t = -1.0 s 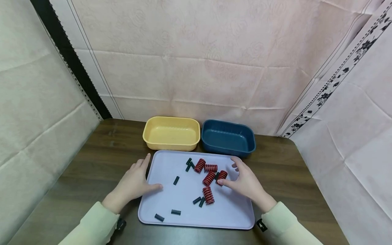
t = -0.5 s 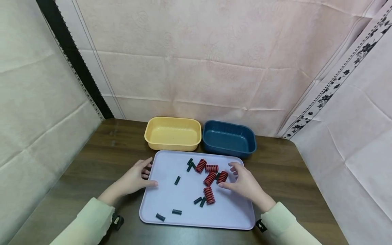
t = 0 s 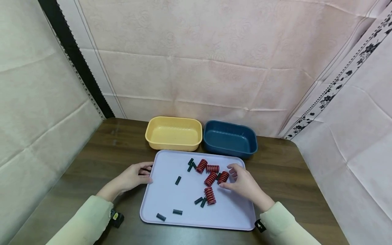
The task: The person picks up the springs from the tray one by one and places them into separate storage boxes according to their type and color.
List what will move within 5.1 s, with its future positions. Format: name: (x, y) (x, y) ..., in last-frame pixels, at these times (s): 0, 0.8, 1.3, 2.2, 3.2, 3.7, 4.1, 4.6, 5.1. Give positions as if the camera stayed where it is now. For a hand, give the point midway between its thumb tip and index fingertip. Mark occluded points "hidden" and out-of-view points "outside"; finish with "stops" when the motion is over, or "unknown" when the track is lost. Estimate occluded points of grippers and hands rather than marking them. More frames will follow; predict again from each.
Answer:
large red spring: (224, 178) (224, 177) (230, 171) (245, 144) (241, 143) (234, 145) stops
right hand: (222, 176) (222, 180) (228, 173) (244, 144) (240, 143) (234, 143) (233, 163) (240, 184) (241, 189)

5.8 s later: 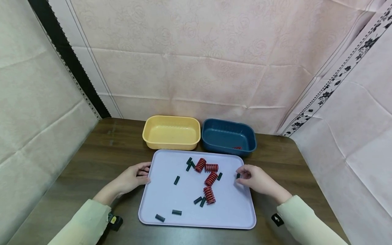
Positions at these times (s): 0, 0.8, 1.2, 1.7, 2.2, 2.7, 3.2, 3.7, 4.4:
small dark green spring: (238, 176) (205, 146) (197, 139) (194, 137) (174, 142) stops
right hand: (235, 177) (202, 146) (194, 138) (191, 136) (198, 139) (214, 156) (220, 174) (219, 177) (220, 179)

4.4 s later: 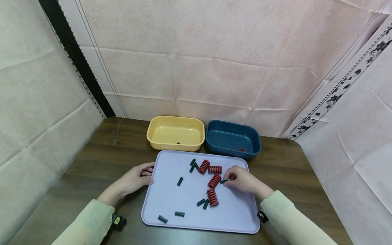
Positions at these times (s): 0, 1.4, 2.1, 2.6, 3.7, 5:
small dark green spring: (224, 181) (200, 138) (191, 130) stops
right hand: (223, 182) (199, 141) (199, 141) (209, 158) (215, 168) (218, 166)

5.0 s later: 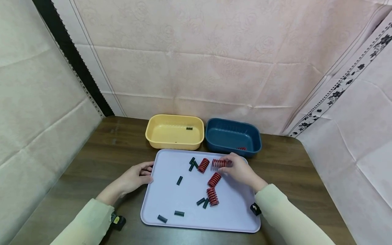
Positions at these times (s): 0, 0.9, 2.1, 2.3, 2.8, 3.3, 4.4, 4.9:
large red spring: (219, 163) (234, 139) (227, 143) (214, 142) stops
right hand: (218, 165) (232, 142) (228, 139) (227, 138) (205, 149) (195, 164) stops

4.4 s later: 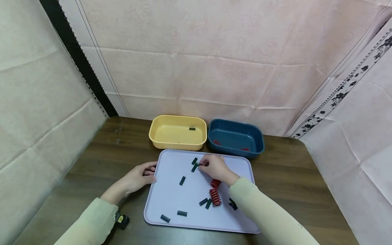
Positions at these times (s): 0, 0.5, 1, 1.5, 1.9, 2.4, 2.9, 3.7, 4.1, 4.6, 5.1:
small dark green spring: (198, 165) (200, 164) (201, 153) (199, 139) (197, 135) (185, 131) stops
right hand: (198, 166) (198, 166) (201, 157) (199, 143) (198, 138) (198, 137) (195, 152) (195, 162) (195, 164) (196, 167) (198, 164)

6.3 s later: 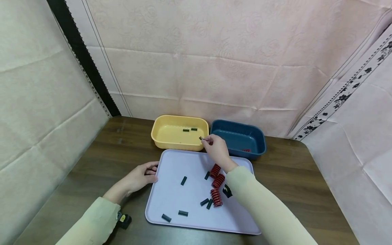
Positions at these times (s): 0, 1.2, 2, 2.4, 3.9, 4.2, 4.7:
small dark green spring: (202, 138) (165, 133) stops
large red spring: (215, 171) (215, 171) (216, 170) (216, 170) (243, 141) (241, 144) (223, 139)
right hand: (201, 141) (200, 157) (212, 168) (212, 171) (239, 141) (238, 142) (230, 143)

